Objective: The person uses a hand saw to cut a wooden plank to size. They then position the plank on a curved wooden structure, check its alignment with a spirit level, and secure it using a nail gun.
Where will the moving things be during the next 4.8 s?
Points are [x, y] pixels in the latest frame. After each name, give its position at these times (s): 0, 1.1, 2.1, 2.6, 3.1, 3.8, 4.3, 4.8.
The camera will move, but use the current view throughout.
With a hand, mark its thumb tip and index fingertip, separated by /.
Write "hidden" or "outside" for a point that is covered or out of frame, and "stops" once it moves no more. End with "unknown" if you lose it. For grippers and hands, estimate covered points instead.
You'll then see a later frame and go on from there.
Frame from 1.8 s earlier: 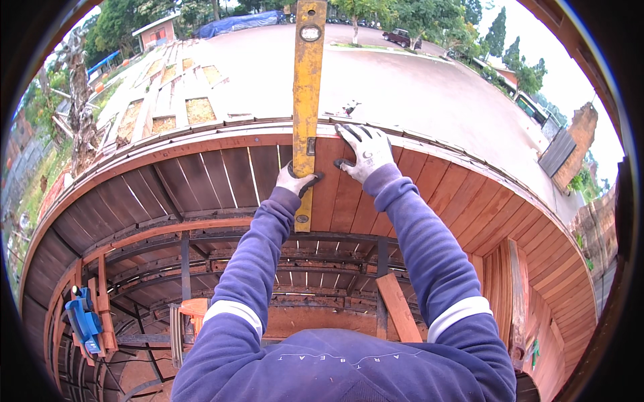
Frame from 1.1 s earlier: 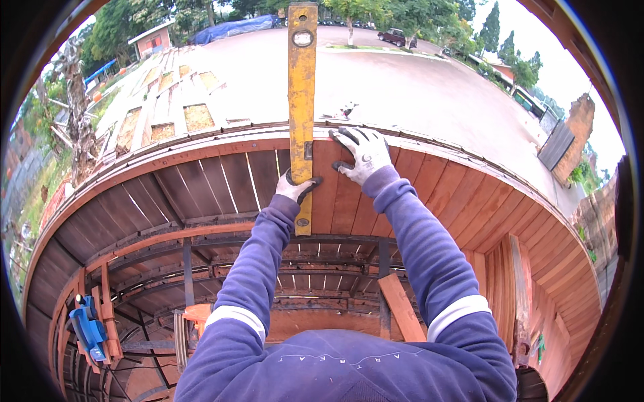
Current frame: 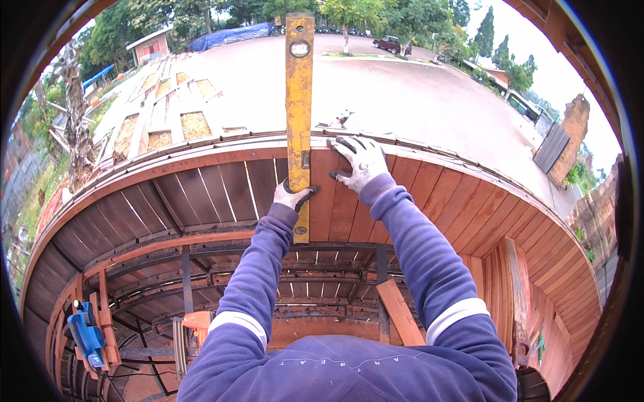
yellow spirit level: [299, 132] [298, 132] [298, 133] [299, 132] [300, 138] [288, 144] [190, 233] [146, 350]
left hand: [311, 189]/[306, 179] [310, 189]/[306, 179] [310, 189]/[305, 179] [314, 188]/[307, 179] [313, 188]/[308, 179] [305, 186]/[298, 177] [213, 245]/[201, 228] [189, 379]/[158, 365]
right hand: [333, 173]/[334, 141] [332, 174]/[332, 142] [331, 174]/[337, 136] [332, 175]/[338, 136] [334, 172]/[340, 132] [331, 170]/[339, 132] [334, 170]/[345, 126] [330, 165]/[341, 120]

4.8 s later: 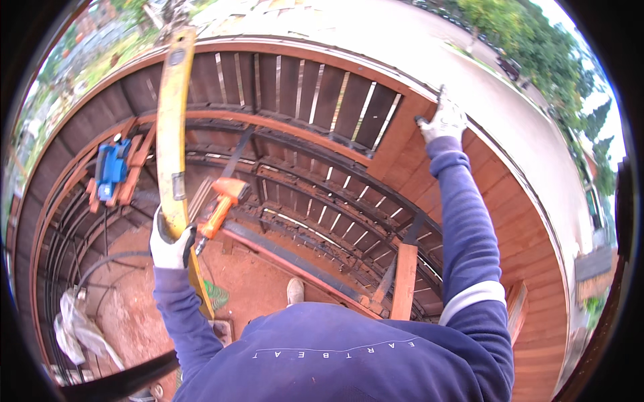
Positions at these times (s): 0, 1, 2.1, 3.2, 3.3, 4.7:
yellow spirit level: [172, 176] [184, 168] [182, 177] stops
left hand: [191, 228]/[170, 203] [172, 211]/[161, 193] [369, 172]/[372, 158] [373, 172]/[371, 163] stops
right hand: [420, 117]/[447, 86] [424, 122]/[449, 90] [418, 121]/[431, 95] stops

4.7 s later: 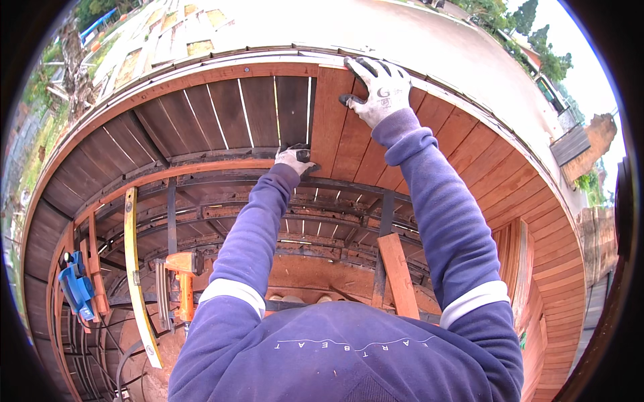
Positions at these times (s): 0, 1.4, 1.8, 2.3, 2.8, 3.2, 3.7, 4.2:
orange nail gun: [181, 282] [181, 282] [181, 282] [181, 282] [181, 277] [182, 271] [155, 291] [20, 255]
left hand: [317, 165]/[313, 155] [313, 167]/[308, 154] [317, 165]/[310, 153] [286, 238]/[268, 215] [201, 285]/[169, 272] [199, 284]/[166, 263] [170, 297]/[152, 285] unknown
right hand: [343, 98]/[350, 60] [340, 106]/[359, 60] [343, 103]/[380, 58] [353, 103]/[383, 61] [339, 102]/[373, 61] unknown

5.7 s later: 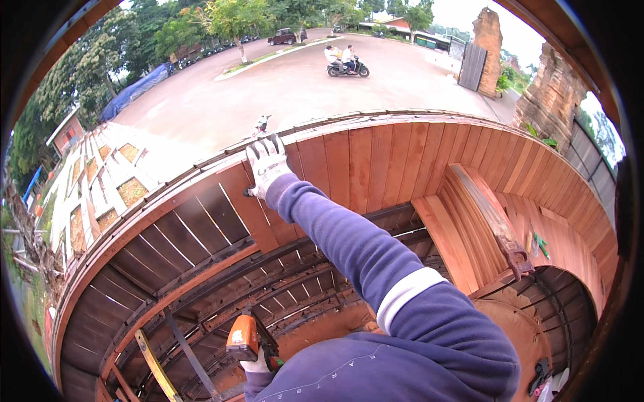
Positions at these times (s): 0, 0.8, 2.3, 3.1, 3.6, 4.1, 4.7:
orange nail gun: [249, 340] [238, 342] [258, 291] [277, 278] [277, 277] [279, 277] [278, 282]
left hand: [257, 345]/[243, 334] [257, 343]/[244, 335] [266, 303]/[250, 285] [278, 295]/[264, 271] [281, 292]/[264, 268] [276, 291]/[264, 272] [279, 297]/[265, 276]

